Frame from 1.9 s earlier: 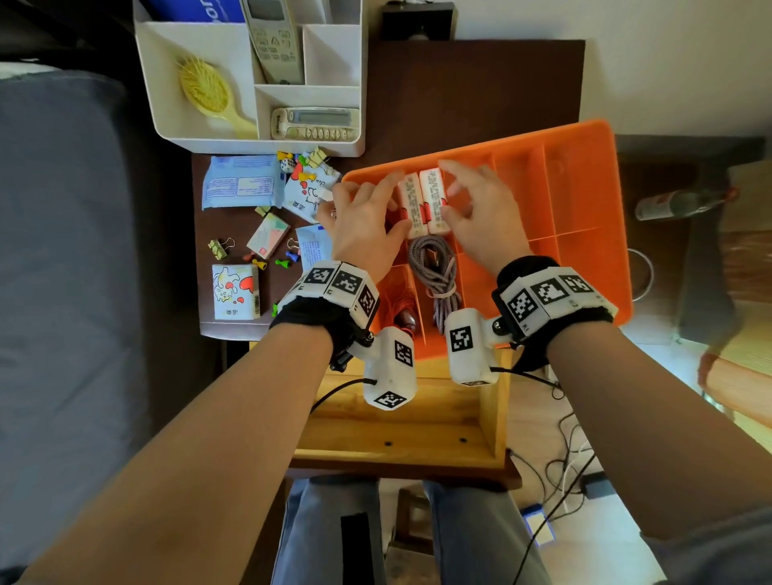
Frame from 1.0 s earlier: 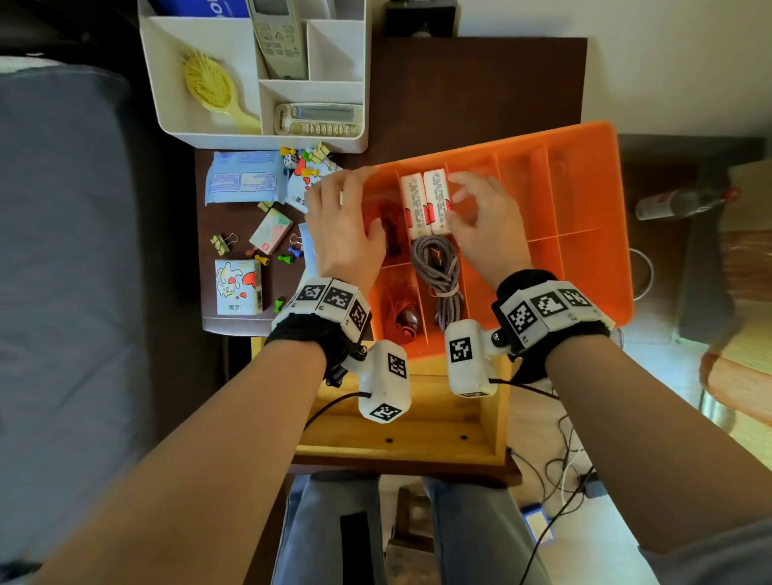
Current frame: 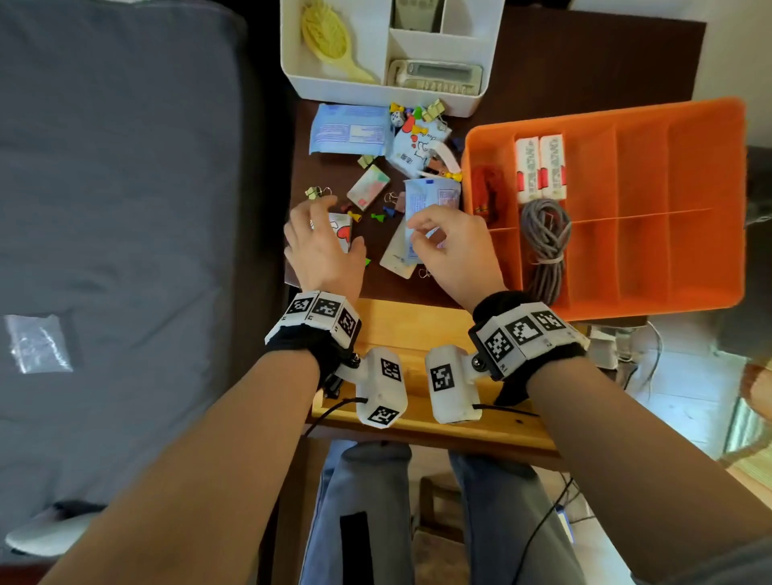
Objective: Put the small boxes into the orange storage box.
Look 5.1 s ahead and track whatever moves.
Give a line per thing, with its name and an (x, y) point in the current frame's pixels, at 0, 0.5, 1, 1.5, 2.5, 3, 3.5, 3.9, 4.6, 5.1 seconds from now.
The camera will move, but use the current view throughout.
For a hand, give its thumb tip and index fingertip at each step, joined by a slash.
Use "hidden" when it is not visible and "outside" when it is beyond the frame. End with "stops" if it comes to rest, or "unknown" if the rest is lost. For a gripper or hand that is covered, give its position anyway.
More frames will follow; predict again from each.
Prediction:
small cartoon-printed tissue pack: (338, 232) (334, 233) (390, 223) (428, 205) (501, 138) (497, 140) (494, 142) (494, 144) (527, 165) (623, 171)
small cartoon-printed tissue pack: (417, 144) (417, 144) (417, 144) (417, 144) (424, 140) (427, 139) (420, 133) (412, 135) (477, 169) (551, 204)
left hand: (358, 239)/(332, 202) (352, 256)/(306, 217) (377, 226)/(383, 215) (409, 184)/(411, 205) (416, 158)/(398, 117) (422, 158)/(397, 133) (418, 144)/(394, 125) (395, 132)/(382, 117) (478, 167)/(470, 148) (577, 225)/(548, 197)
right hand: (418, 235)/(408, 227) (401, 241)/(393, 235) (384, 247)/(387, 203) (404, 236)/(426, 174) (480, 146)/(501, 132) (475, 150)/(498, 132) (473, 149)/(495, 132) (474, 152)/(491, 135) (515, 163)/(512, 146) (617, 188)/(610, 161)

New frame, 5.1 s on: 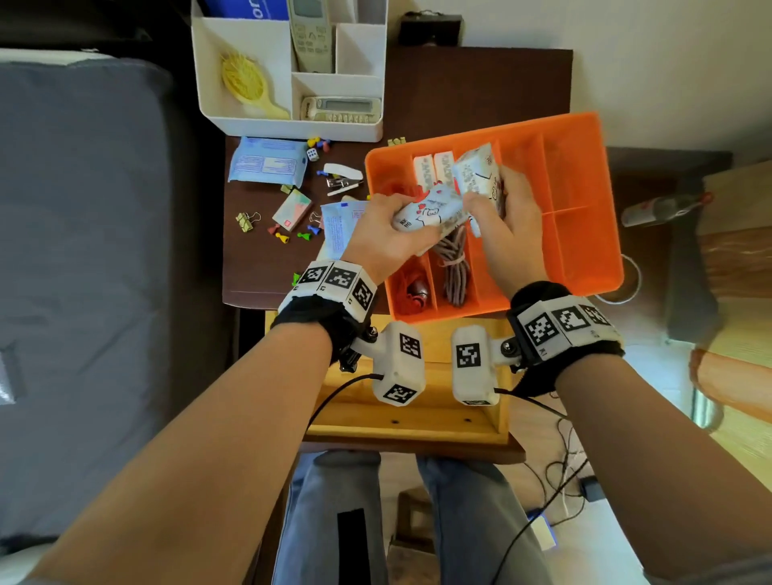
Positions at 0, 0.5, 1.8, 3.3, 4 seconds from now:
small cartoon-printed tissue pack: (479, 179) (508, 185) (491, 192) hidden (488, 188)
small cartoon-printed tissue pack: (429, 211) (480, 184) (475, 195) hidden (469, 195)
left hand: (443, 227)/(431, 206) (488, 175)/(456, 151) (466, 175)/(463, 155) (445, 212)/(444, 208) (433, 199)/(435, 198)
right hand: (469, 193)/(471, 171) (514, 175)/(495, 167) (494, 199)/(494, 174) (451, 184)/(425, 158) (482, 201)/(456, 178)

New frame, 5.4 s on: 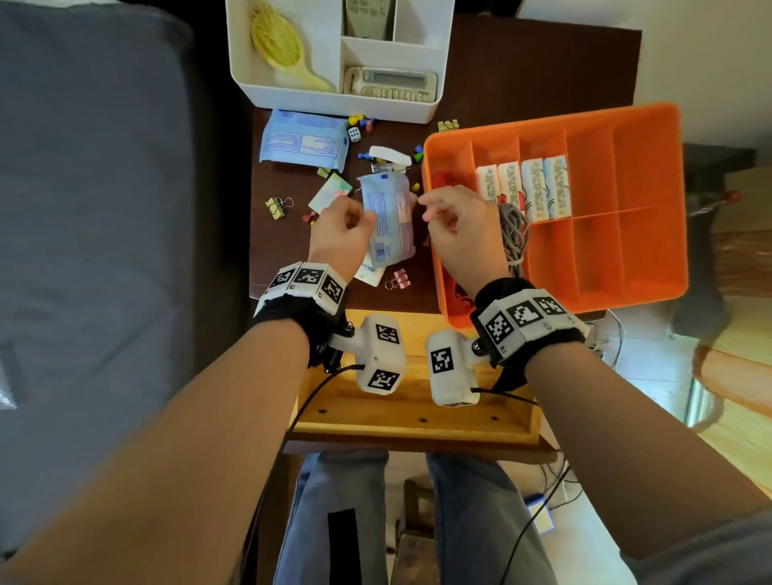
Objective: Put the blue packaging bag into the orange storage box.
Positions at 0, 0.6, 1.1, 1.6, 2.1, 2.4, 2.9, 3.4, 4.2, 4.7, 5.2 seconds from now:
blue wet wipes packet: (387, 217) (392, 186) (377, 211) (387, 201) (381, 147) (371, 143) (390, 133) (402, 165) (430, 192) (506, 181) (626, 159)
blue wet wipes packet: (304, 140) (304, 140) (304, 140) (304, 140) (304, 140) (309, 139) (309, 121) (336, 160) (469, 194) (519, 182) (640, 159)
left hand: (368, 211)/(366, 222) (367, 182)/(366, 186) (373, 188)/(379, 186) (372, 184)/(379, 184) (291, 170)/(287, 121) (300, 168)/(296, 117) (277, 121)/(277, 113) (309, 148)/(315, 157) (407, 187)/(402, 189) (490, 172)/(483, 169) (562, 167)/(552, 145)
right hand: (434, 212)/(418, 201) (395, 210)/(406, 194) (385, 240)/(399, 185) (393, 213)/(401, 201) (392, 155)/(398, 146) (382, 148)/(389, 139) (398, 141)/(407, 134) (410, 177)/(417, 164) (452, 216)/(451, 194) (520, 193)/(519, 176) (650, 163)/(653, 153)

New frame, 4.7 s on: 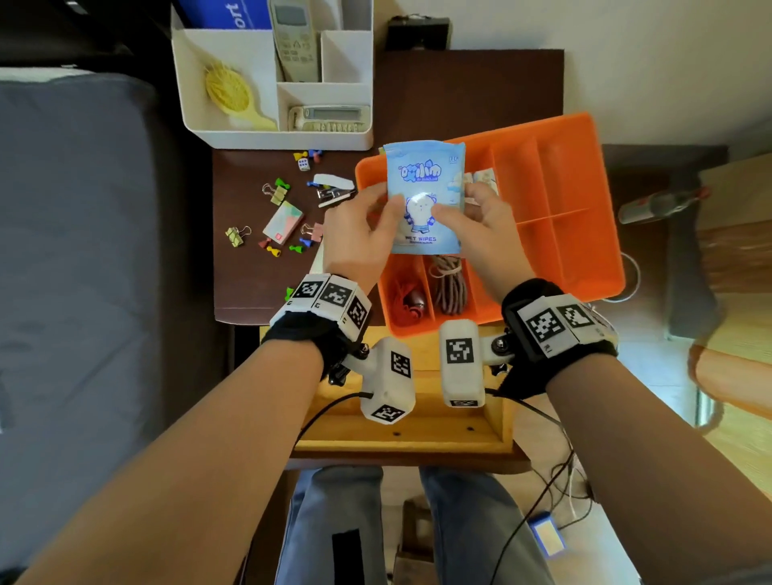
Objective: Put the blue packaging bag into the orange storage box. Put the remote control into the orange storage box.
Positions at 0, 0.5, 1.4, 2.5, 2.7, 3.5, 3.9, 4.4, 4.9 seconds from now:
blue wet wipes packet: (425, 197) (550, 165) (520, 177) stops
blue wet wipes packet: (429, 197) (555, 166) (534, 173) (545, 173) stops
white remote control: (317, 259) (317, 259) (317, 259) (317, 259) (317, 259) (338, 246) (342, 243) (336, 214) (393, 218)
left hand: (397, 190)/(399, 188) (480, 180)/(472, 161) (485, 205)/(472, 163) (399, 187)/(407, 180) (342, 228)/(339, 214) (341, 275)/(308, 251) (345, 278)/(311, 254) (332, 249)/(319, 231) (386, 247)/(365, 203)
right hand: (433, 207)/(435, 192) (562, 170)/(567, 160) (516, 185)/(534, 162) (457, 208)/(457, 204) (411, 241)/(412, 236) (388, 248)/(391, 246) (389, 251)/(390, 249) (371, 235)/(376, 217) (409, 200)/(411, 177)

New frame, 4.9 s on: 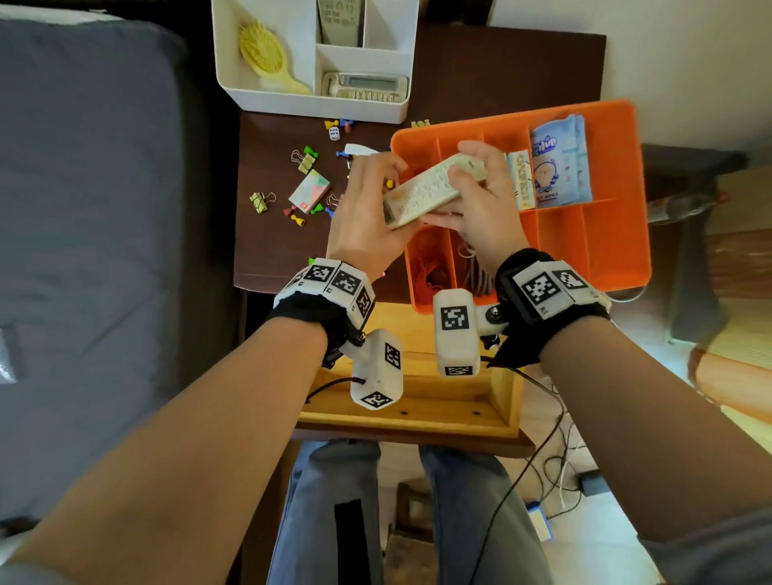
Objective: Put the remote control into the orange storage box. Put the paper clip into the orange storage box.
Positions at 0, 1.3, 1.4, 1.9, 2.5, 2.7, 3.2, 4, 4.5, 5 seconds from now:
white remote control: (432, 189) (532, 234) (533, 237) (525, 243) (518, 230) stops
pink binder clip: (377, 268) (377, 268) (377, 268) (377, 268) (375, 267) (375, 267) (374, 266) (376, 220) hidden hidden
pink binder clip: (342, 203) (342, 203) (342, 203) (342, 203) (342, 203) (342, 203) (342, 203) (342, 203) (342, 203) (355, 173)
left hand: (421, 219)/(405, 172) (529, 193)/(528, 178) (530, 197)/(531, 183) (517, 204)/(515, 189) (490, 203)/(507, 186) (436, 198)/(453, 186) (384, 263)/(364, 260) (369, 216)/(378, 208) (338, 196)/(332, 188) (341, 159)/(348, 161)
right hand: (450, 172)/(453, 149) (560, 235)/(558, 237) (556, 242)/(557, 242) (544, 248)/(542, 243) (515, 231)/(513, 222) (473, 233)/(469, 225) (404, 253)/(405, 250) (376, 209)/(365, 215) (403, 191)/(391, 186) (402, 178)/(388, 175)

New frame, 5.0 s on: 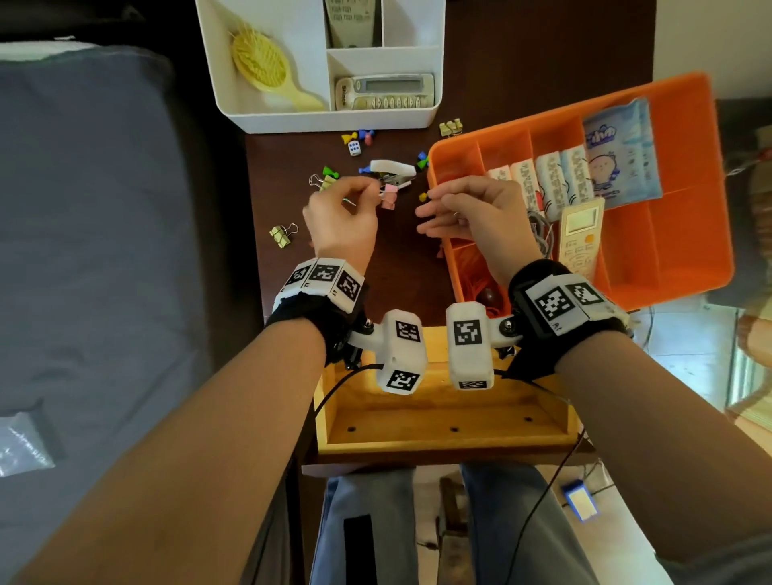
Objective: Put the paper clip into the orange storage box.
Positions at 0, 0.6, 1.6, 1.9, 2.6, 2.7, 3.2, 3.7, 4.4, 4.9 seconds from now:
pink binder clip: hidden (420, 208) (391, 230) (393, 211) (407, 200) (409, 200) (415, 228) hidden hidden hidden
pink binder clip: (388, 195) (410, 192) (383, 217) (391, 189) (401, 204) (402, 206) (409, 217) hidden hidden hidden
yellow binder clip: (281, 235) (281, 235) (327, 199) (369, 189) (389, 189) (390, 190) (399, 221) (449, 232) (546, 153) (574, 147)
yellow binder clip: (326, 183) hidden hidden hidden (330, 191) (326, 189) (370, 195) (432, 224) (533, 141) (559, 138)
left hand: (373, 183)/(379, 182) (355, 167)/(356, 162) (339, 199)/(319, 181) (382, 193)/(371, 177) (314, 178)/(317, 180) (307, 177)/(312, 179) (352, 183)/(362, 185) (381, 184)/(396, 179) (465, 97)/(475, 94) (459, 119)/(476, 119)
right hand: (447, 198)/(428, 195) (395, 173)/(384, 184) (367, 195)/(353, 211) (371, 157)/(353, 174) (372, 161)/(370, 178) (377, 163)/(377, 174) (385, 202)/(368, 187) (417, 203)/(413, 201) (528, 114)/(520, 110) (553, 113)/(551, 110)

